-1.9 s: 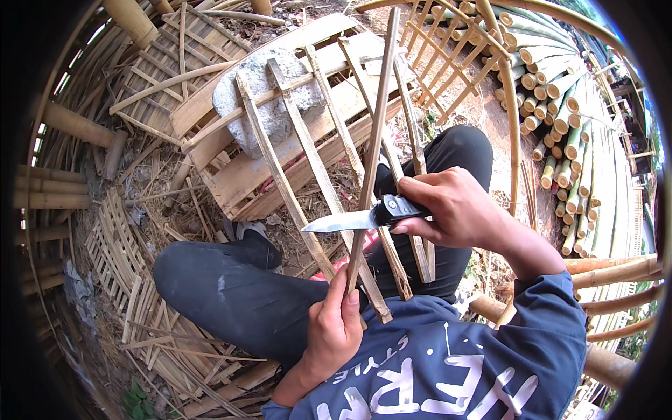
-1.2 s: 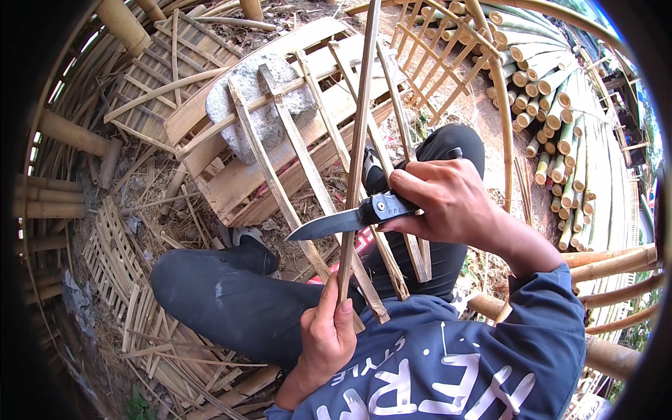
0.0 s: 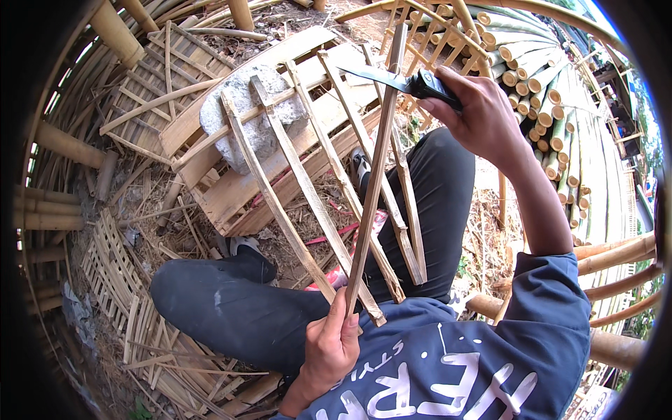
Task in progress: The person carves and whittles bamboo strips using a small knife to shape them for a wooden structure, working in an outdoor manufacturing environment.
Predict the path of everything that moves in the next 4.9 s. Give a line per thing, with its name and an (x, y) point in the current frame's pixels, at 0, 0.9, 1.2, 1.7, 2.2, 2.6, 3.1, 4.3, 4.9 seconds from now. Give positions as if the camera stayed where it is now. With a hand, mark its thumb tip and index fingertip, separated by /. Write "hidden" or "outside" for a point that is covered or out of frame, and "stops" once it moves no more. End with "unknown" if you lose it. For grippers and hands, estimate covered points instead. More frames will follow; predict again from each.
black-handled folding knife: (412, 86) (483, 41) (451, 74) (428, 127) (388, 175) (423, 80) (465, 52) (389, 240) (424, 175)
long thin bamboo strip: (377, 173) (367, 174) (353, 161) (361, 162) (371, 171) (388, 180) (364, 168) (199, 175) (242, 175)
left hand: (354, 312)/(343, 282) (349, 310)/(336, 280) (342, 297)/(328, 267) (342, 306)/(349, 276) (356, 314)/(349, 280) (358, 327)/(354, 297) (349, 318)/(340, 288) (256, 261)/(275, 208) (162, 214)/(125, 147)
right hand: (417, 106)/(444, 99) (482, 45)/(488, 56) (457, 84)/(456, 102) (430, 144)/(436, 136) (403, 191)/(422, 156) (432, 97)/(453, 92) (463, 54)/(468, 64) (373, 300)/(342, 258) (431, 244)/(398, 217)

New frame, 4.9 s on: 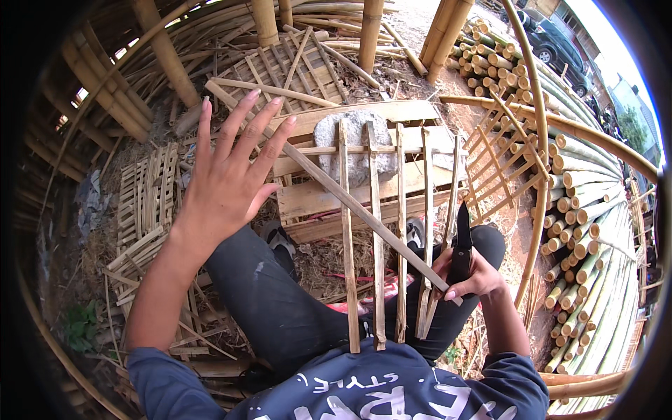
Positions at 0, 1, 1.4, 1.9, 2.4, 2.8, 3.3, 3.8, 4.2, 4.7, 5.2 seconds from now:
black-handled folding knife: (462, 250) (478, 127) (385, 158) (386, 171) (385, 174) (398, 158) (417, 149) (499, 127) (405, 157) (416, 149) (463, 128)
long thin bamboo strip: (336, 189) (350, 111) (362, 124) (389, 133) (395, 141) (395, 141) (397, 146) (381, 139) (388, 153) (395, 153) (397, 169)
left hand: (272, 178)/(289, 117) (322, 163)/(321, 195) (336, 178)/(342, 207) (346, 197)/(349, 215) (348, 205)/(339, 222) (345, 210)/(336, 228) (344, 214)/(334, 232) (332, 213)/(332, 225) (337, 214)/(335, 222) (338, 216)/(332, 222) (334, 226)/(327, 232)
right hand: (446, 301)/(430, 273) (484, 134)/(464, 136) (391, 172)/(403, 163) (393, 185)/(409, 175) (389, 189)/(414, 177) (399, 173)/(425, 161) (414, 162)/(438, 155) (492, 133)/(491, 144) (406, 169)/(428, 168) (413, 162)/(439, 159) (460, 140)/(473, 149)

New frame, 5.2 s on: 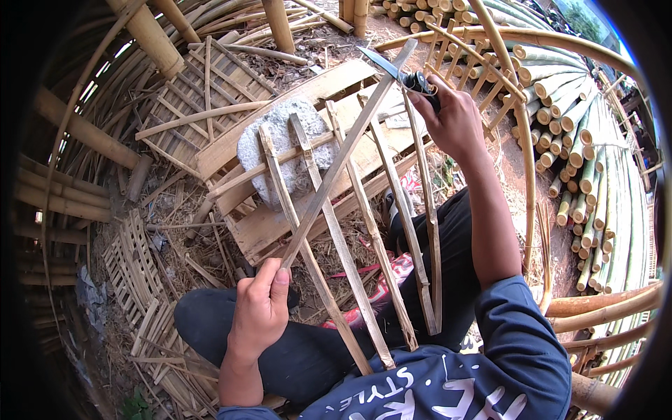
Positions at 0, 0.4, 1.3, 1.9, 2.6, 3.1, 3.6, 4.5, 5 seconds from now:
black-handled folding knife: (405, 80) (445, 62) (342, 136) (310, 198) (310, 194) (313, 187) (322, 171) (395, 92) (445, 72)
long thin bamboo strip: (337, 168) (348, 177) (306, 161) (313, 149) (313, 148) (311, 155) (310, 164) (330, 179) (321, 167)
left hand: (288, 269)/(286, 275) (289, 275)/(289, 280) (273, 251)/(273, 249) (285, 245)/(294, 235) (282, 242)/(285, 236) (287, 245)/(292, 240) (281, 254)/(287, 246) (293, 264)/(289, 254) (275, 270)/(279, 257)
right hand: (406, 96)/(427, 100) (438, 75)/(450, 77) (348, 151)/(371, 144) (319, 214)/(347, 193) (325, 210)/(348, 184) (327, 203)/(347, 172) (332, 188)/(361, 169) (393, 104)/(417, 110) (441, 78)/(451, 91)

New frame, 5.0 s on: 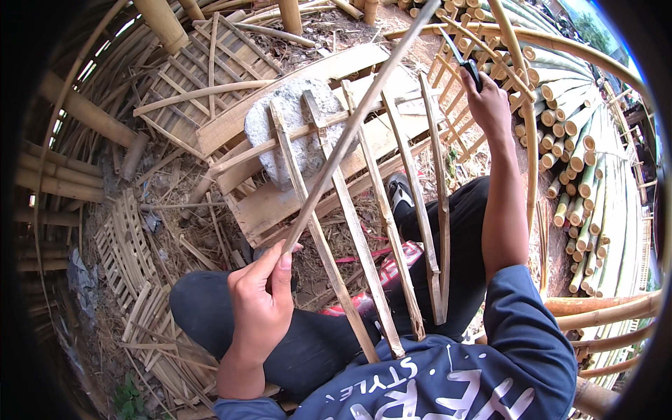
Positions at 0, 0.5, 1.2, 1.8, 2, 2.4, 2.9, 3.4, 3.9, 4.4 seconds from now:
black-handled folding knife: (465, 64) (381, 103) (405, 85) (464, 67) (494, 67) (431, 75) (333, 160) (419, 73) (361, 130) (444, 65)
long thin bamboo strip: (342, 144) (334, 150) (346, 155) (345, 159) (296, 147) (309, 142) (325, 142) (341, 152) (336, 144) (349, 162)
left hand: (287, 253)/(291, 238) (287, 238)/(288, 226) (291, 244)/(286, 228) (280, 255)/(275, 240) (254, 241)/(250, 231) (264, 231)/(259, 226) (287, 231)/(282, 223) (296, 243)/(289, 230) (293, 237)/(284, 223) (296, 252)/(289, 239)
right hand: (462, 70)/(469, 83) (383, 116)/(402, 123) (407, 100)/(426, 106) (461, 74)/(474, 83) (487, 73)/(491, 85) (431, 86)/(440, 101) (341, 178)/(371, 159) (418, 85)/(435, 101) (363, 149)/(394, 137) (438, 74)/(450, 86)

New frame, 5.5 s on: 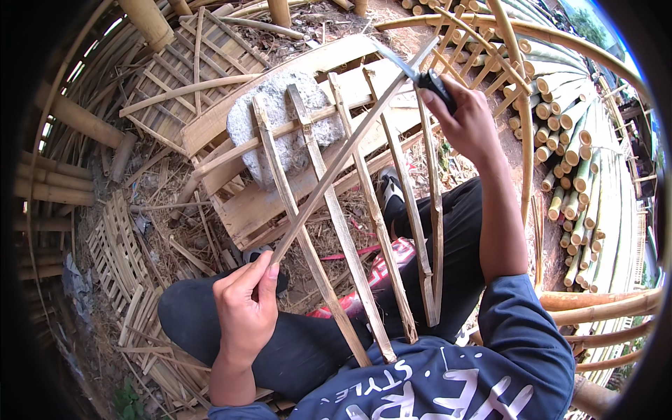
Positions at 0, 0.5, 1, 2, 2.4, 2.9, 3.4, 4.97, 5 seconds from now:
black-handled folding knife: (420, 80) (373, 104) (448, 61) (441, 63) (324, 160) (355, 107) (384, 84) (348, 127) (349, 126)
long thin bamboo strip: (337, 166) (319, 154) (337, 173) (300, 137) (307, 152) (321, 151) (330, 156) (316, 155) (317, 155)
left hand: (276, 263)/(270, 249) (266, 255)/(259, 237) (270, 262)/(267, 246) (251, 237)/(260, 237) (281, 241)/(286, 240) (282, 244)/(284, 245) (282, 253)/(282, 249) (273, 240)/(269, 237) (273, 240)/(269, 237)
right hand: (418, 93)/(432, 104) (376, 122)/(402, 116) (444, 73)/(452, 80) (438, 74)/(440, 88) (335, 175)/(361, 160) (362, 123)/(390, 122) (384, 101)/(412, 109) (355, 141)/(380, 137) (357, 141)/(379, 136)

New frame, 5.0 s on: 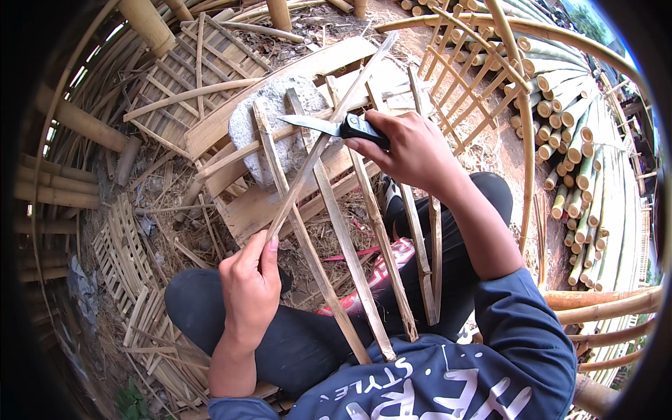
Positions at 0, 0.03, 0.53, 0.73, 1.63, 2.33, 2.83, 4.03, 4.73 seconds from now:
black-handled folding knife: (344, 129) (345, 128) (417, 77) (374, 100) (414, 73) (319, 165) (338, 138) (405, 66) (453, 57)
long thin bamboo strip: (313, 157) (314, 158) (330, 170) (311, 154) (265, 136) (313, 134) (317, 131) (335, 148) (347, 161)
left hand: (272, 240)/(269, 237) (272, 240)/(269, 237) (278, 255)/(273, 250) (260, 249)/(258, 248) (245, 234)/(253, 256) (287, 226)/(288, 249) (287, 230)/(287, 255) (296, 252)/(289, 270) (295, 260)/(286, 275)
right hand: (351, 143)/(376, 138) (353, 142)/(375, 138) (417, 86)/(430, 99) (376, 116)/(389, 110) (407, 83)/(412, 94) (327, 185)/(358, 161) (340, 159)/(372, 132) (401, 81)/(422, 88) (448, 66)/(453, 74)

